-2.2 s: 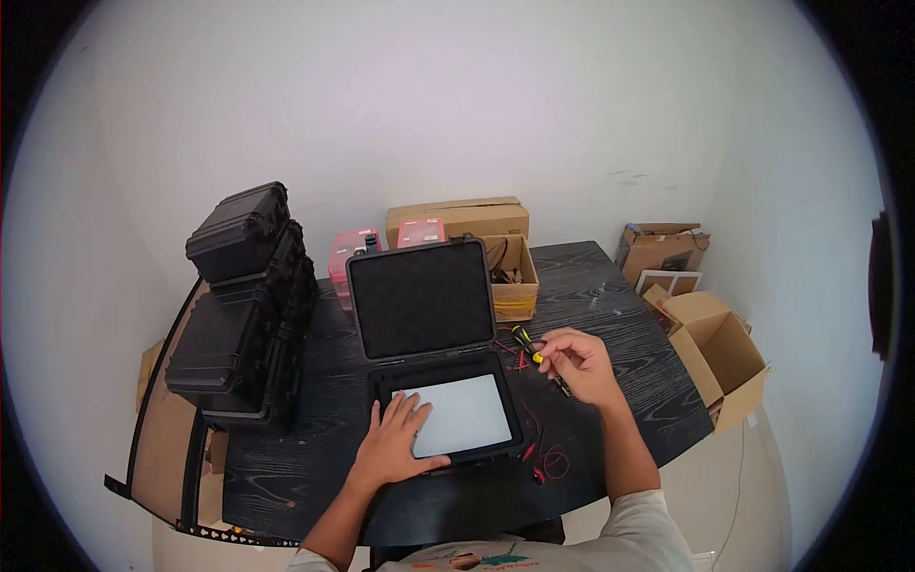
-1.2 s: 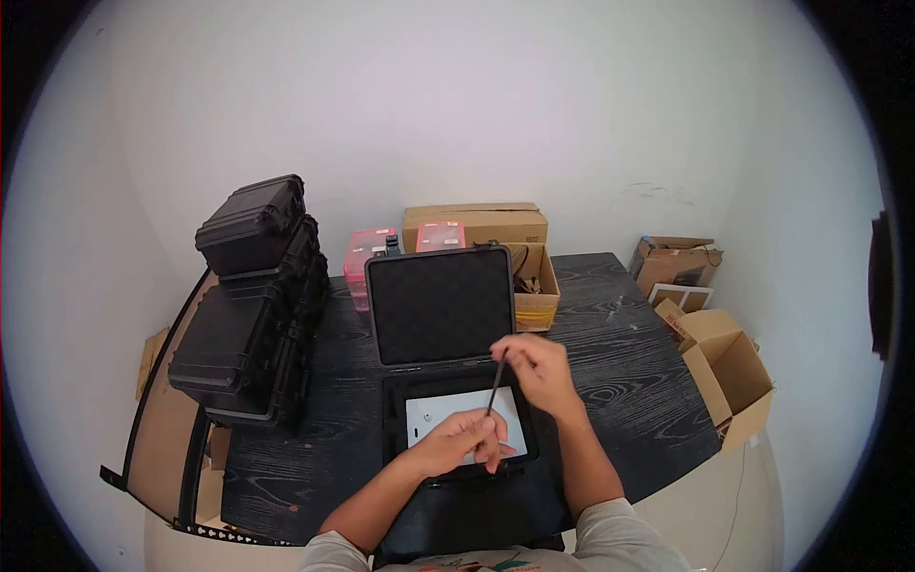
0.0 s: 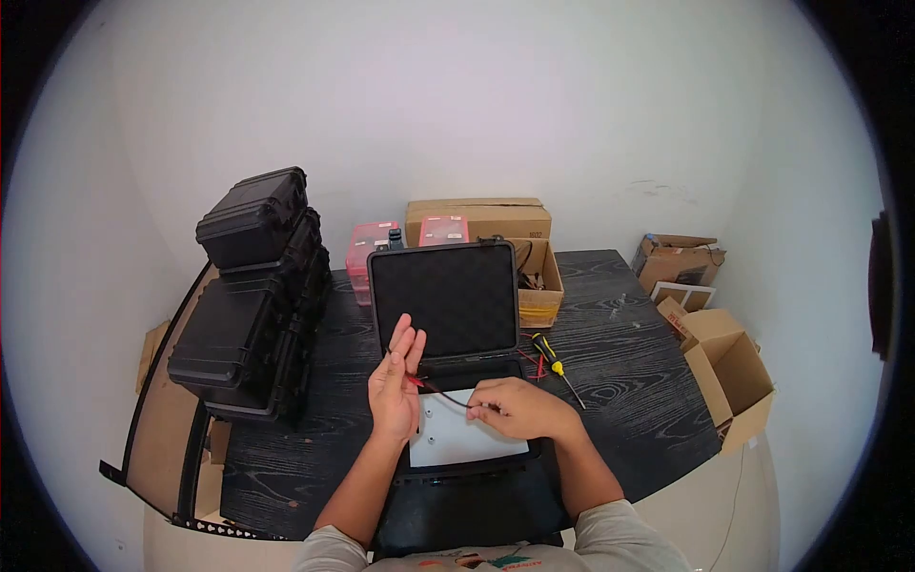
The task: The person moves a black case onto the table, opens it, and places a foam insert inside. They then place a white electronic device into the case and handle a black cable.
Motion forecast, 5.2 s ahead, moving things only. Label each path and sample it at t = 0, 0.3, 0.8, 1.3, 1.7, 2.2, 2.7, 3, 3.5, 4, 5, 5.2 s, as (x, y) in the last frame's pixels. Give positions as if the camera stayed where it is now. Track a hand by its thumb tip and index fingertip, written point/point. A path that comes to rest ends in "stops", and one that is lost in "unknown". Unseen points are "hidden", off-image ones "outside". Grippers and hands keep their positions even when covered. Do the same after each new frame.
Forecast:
red and black test lead wire: (440, 393) (439, 390) (457, 407) (417, 376) (405, 370) (418, 377) (456, 403) (454, 415) (452, 406) (419, 356) (435, 391) (414, 381)
left hand: (393, 352)/(409, 326) (432, 362)/(441, 335) (447, 386)/(473, 434) (364, 354)/(395, 325) (347, 350)/(365, 316) (376, 351)/(390, 319) (458, 382)/(477, 411) (455, 396)/(480, 435) (441, 388)/(459, 434) (371, 348)/(390, 365) (419, 372)/(456, 401) (377, 353)/(418, 352)
right hand: (475, 414)/(470, 411) (477, 416)/(472, 414) (478, 388)/(477, 381) (477, 373)/(469, 362) (466, 391)/(466, 386) (456, 411)/(459, 412) (476, 380)/(477, 373) (483, 400)/(483, 390) (500, 392)/(500, 405) (543, 358)/(546, 376) (468, 379)/(456, 345) (457, 386)/(453, 381)

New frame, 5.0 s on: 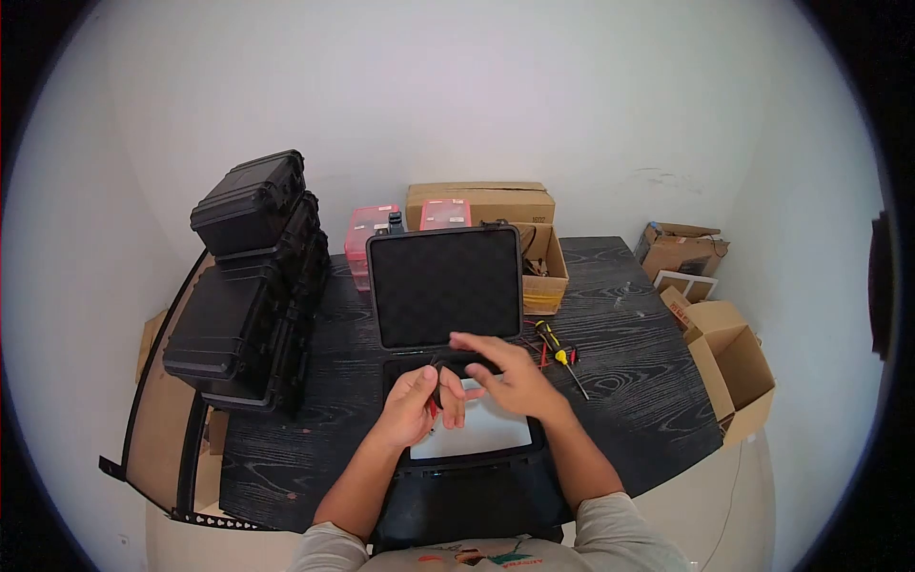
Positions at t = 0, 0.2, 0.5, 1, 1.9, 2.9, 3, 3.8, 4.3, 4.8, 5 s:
red and black test lead wire: (436, 383) (414, 372) (417, 368) (460, 402) (398, 357) (453, 389) (450, 392) (446, 389) (439, 393) (449, 394) (450, 380)
left hand: (420, 363)/(458, 394) (376, 343)/(418, 341) (401, 335)/(423, 324) (453, 373)/(474, 426) (362, 342)/(393, 324) (446, 367)/(461, 414) (446, 368)/(460, 416) (430, 362)/(435, 408) (425, 357)/(455, 396) (427, 363)/(452, 378) (437, 375)/(442, 352)
right hand: (470, 370)/(458, 334) (458, 377)/(454, 372) (455, 400)/(462, 399) (480, 376)/(486, 371) (458, 392)/(463, 390) (479, 359)/(471, 345) (478, 376)/(468, 363) (468, 384)/(455, 372) (461, 390)/(449, 377) (467, 387)/(458, 377) (466, 376)/(462, 366)

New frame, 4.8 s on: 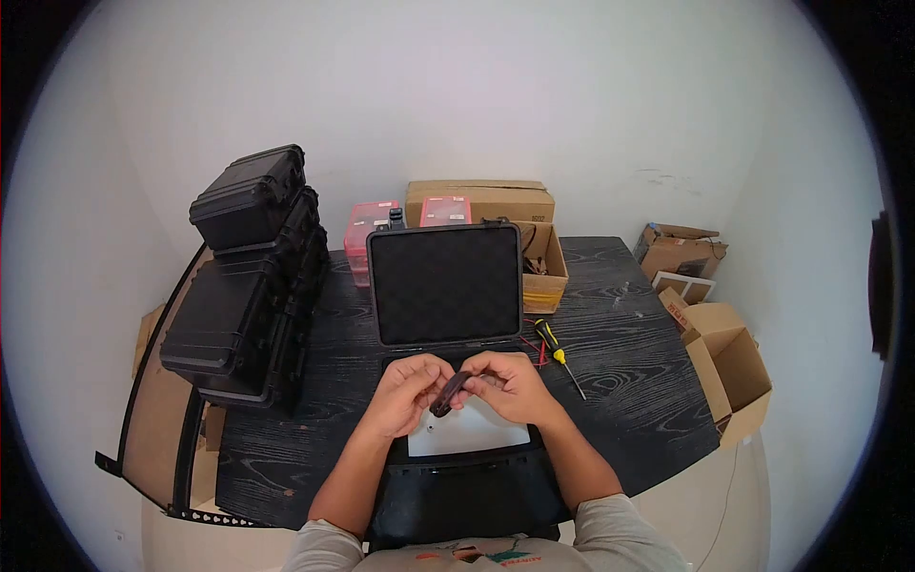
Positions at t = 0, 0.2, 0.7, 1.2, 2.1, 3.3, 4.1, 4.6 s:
red and black test lead wire: (449, 392) (451, 377) (373, 409) (399, 429) (386, 428) (397, 420) (399, 418) hidden
left hand: (428, 360)/(452, 376) (438, 373)/(443, 349) (383, 430)/(376, 413) (403, 446)/(391, 437) (405, 446)/(382, 412) (401, 431)/(394, 415) (413, 426)/(391, 396) (425, 424)/(405, 391)
right hand: (467, 384)/(458, 375) (467, 373)/(462, 364) (383, 399)/(377, 397) (403, 419)/(390, 411) (400, 412)/(386, 404) (403, 406)/(401, 403) (402, 406)/(403, 399) (475, 295)/(475, 295)

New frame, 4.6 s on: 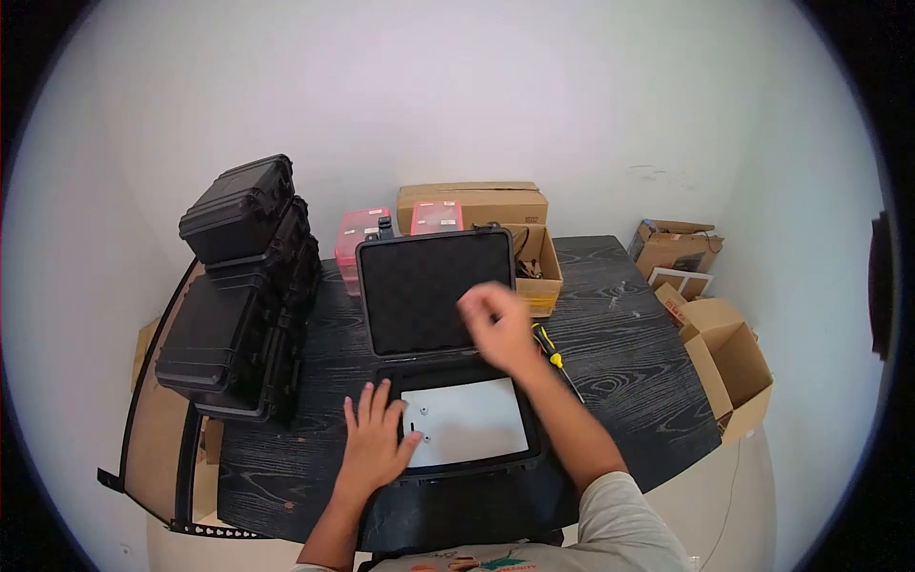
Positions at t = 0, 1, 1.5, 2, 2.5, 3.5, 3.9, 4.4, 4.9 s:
thin black USB cable: hidden hidden (580, 240) (562, 304) (553, 312) (554, 323) (550, 361) stops
thick black cable with connectors: hidden hidden (529, 272) (529, 272) (539, 281) (578, 275) (586, 276) (596, 226) (552, 243)
left hand: (421, 435)/(399, 403) (421, 435)/(410, 404) (423, 437)/(409, 406) (458, 438)/(452, 413) (455, 436)/(446, 414) (470, 430)/(469, 405) (488, 426)/(485, 406) (479, 424)/(476, 406) (478, 424)/(474, 407)
right hand: (466, 304)/(467, 304) (521, 250)/(523, 249) (593, 223)/(587, 223) (591, 300)/(593, 293) (549, 311)/(556, 291) (591, 280)/(591, 273) (606, 274)/(592, 276) (609, 222)/(601, 221) (562, 245)/(562, 238)

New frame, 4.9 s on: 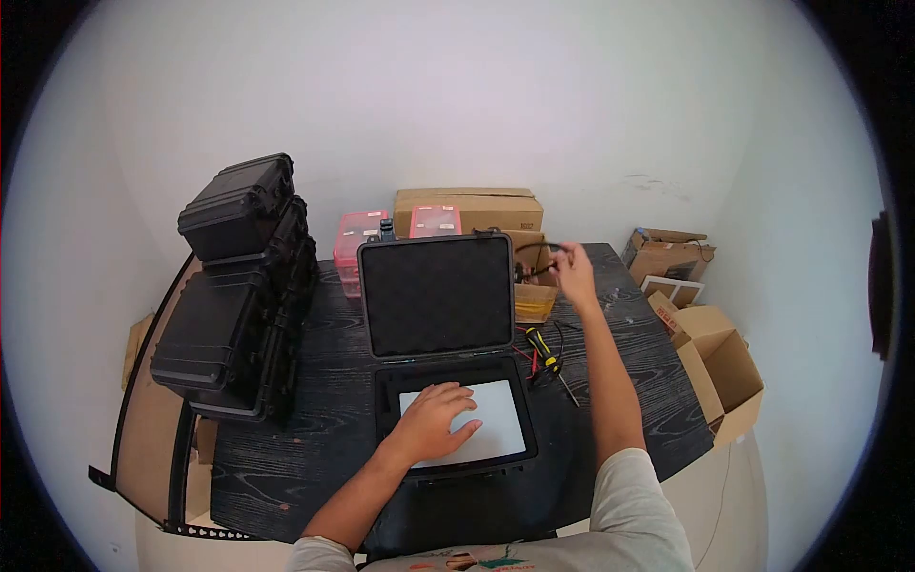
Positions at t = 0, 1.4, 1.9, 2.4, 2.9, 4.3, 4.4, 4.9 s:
thin black USB cable: (545, 363) (480, 350) (474, 369) (422, 424) (460, 412) (443, 416) (426, 417) (410, 383)
thick black cable with connectors: (550, 249) (536, 276) stops
left hand: (478, 425)/(473, 408) (467, 401)/(453, 372) (403, 394)/(424, 411) (400, 390)/(390, 324) (440, 464)/(487, 424) (438, 446)/(480, 412) (419, 437)/(463, 392) (415, 403)/(405, 330)
right hand: (559, 251)/(559, 244) (506, 332)/(499, 331) (517, 341)/(506, 332) (459, 440)/(458, 438) (475, 382)/(476, 378) (468, 392)/(460, 382) (467, 383)/(459, 374) (463, 418)/(469, 418)

